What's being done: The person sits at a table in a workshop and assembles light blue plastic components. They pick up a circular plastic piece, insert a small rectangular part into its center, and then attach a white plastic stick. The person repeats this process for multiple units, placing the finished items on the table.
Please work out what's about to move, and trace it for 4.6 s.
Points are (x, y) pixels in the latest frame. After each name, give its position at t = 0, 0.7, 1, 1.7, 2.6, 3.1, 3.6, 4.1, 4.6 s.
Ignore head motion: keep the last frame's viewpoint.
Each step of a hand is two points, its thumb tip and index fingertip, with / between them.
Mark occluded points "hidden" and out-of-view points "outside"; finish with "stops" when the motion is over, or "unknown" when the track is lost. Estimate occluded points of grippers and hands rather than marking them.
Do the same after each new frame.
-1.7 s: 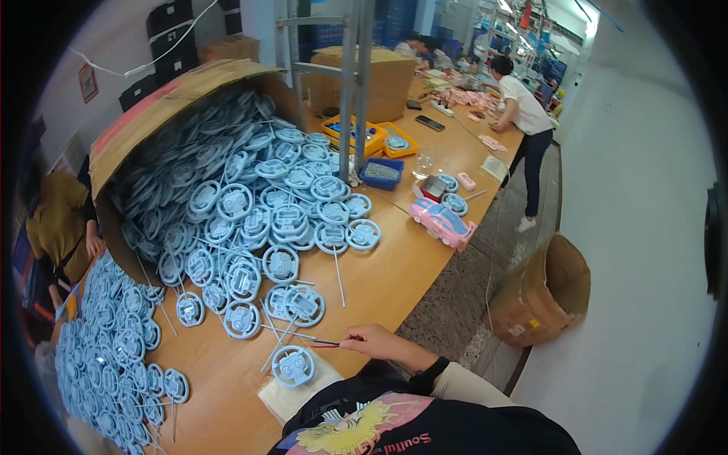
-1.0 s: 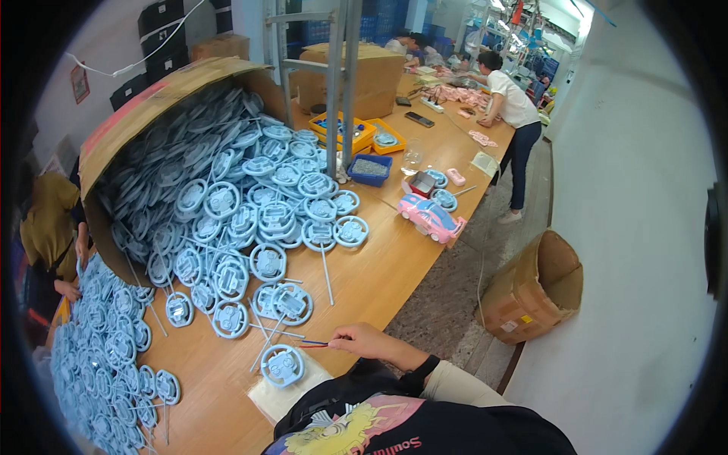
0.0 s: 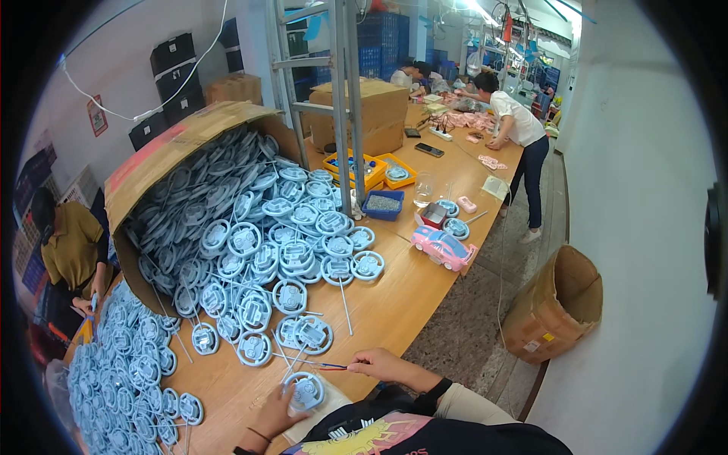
red and blue wire probes: (333, 367) (330, 354) (325, 334) (325, 364) (325, 363) (323, 366) (314, 376) (334, 363) (348, 351)
light blue toy steering wheel: (303, 391) (255, 345) (306, 349) (307, 358) (313, 359) (311, 361) (303, 374) hidden hidden
left hand: (309, 417)/(294, 387) (249, 366)/(258, 354) (302, 372)/(307, 354) (287, 361)/(294, 355) (292, 364)/(299, 355) (287, 362)/(299, 355) (280, 369)/(300, 365) (224, 359)/(221, 352) (318, 339)/(318, 354)
right hand: (350, 369)/(353, 369) (337, 366)/(339, 364) (329, 352)/(328, 354) (342, 363)/(349, 358) (342, 360)/(351, 358) (341, 365)/(350, 364) (333, 372)/(342, 370) (350, 364)/(358, 363) (364, 355)/(369, 355)

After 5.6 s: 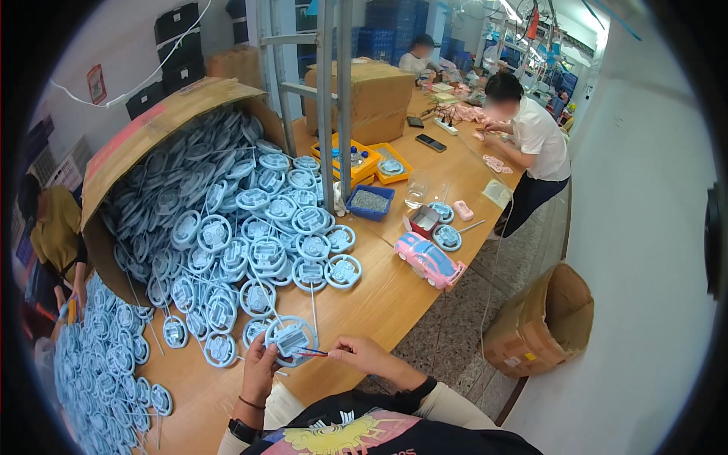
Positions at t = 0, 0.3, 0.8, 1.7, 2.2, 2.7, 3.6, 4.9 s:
light blue toy steering wheel: (289, 340) (302, 336) (301, 339) (298, 347) (233, 373) hidden hidden hidden
light blue toy steering wheel: (220, 349) (220, 349) (220, 349) (220, 349) (220, 349) (222, 349) (295, 360) hidden
left hand: (273, 344)/(274, 332) (285, 342)/(289, 336) (281, 340)/(287, 332) (278, 342)/(295, 341) (217, 375)/(225, 367) (217, 367)/(210, 347) (277, 362)/(283, 356) (249, 336)/(241, 336)

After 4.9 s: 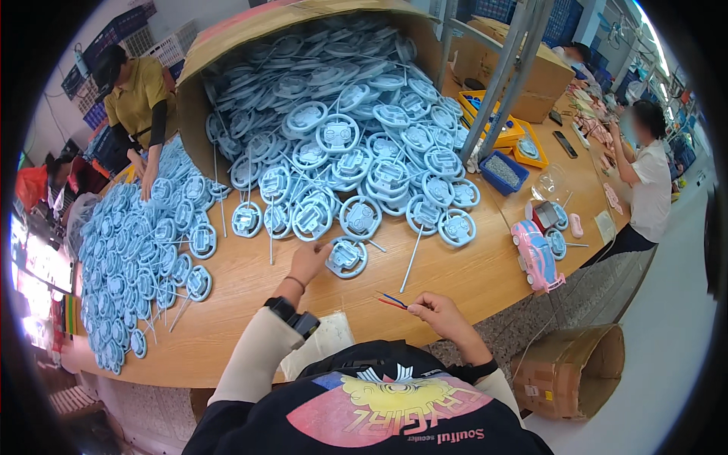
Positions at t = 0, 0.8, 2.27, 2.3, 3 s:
light blue toy steering wheel: (347, 257) (365, 289) (380, 290) (379, 290) (372, 295)
left hand: (331, 250)/(320, 246) (345, 287)/(350, 283) (360, 287)/(366, 281) (360, 288)/(366, 281) (353, 285)/(370, 290)

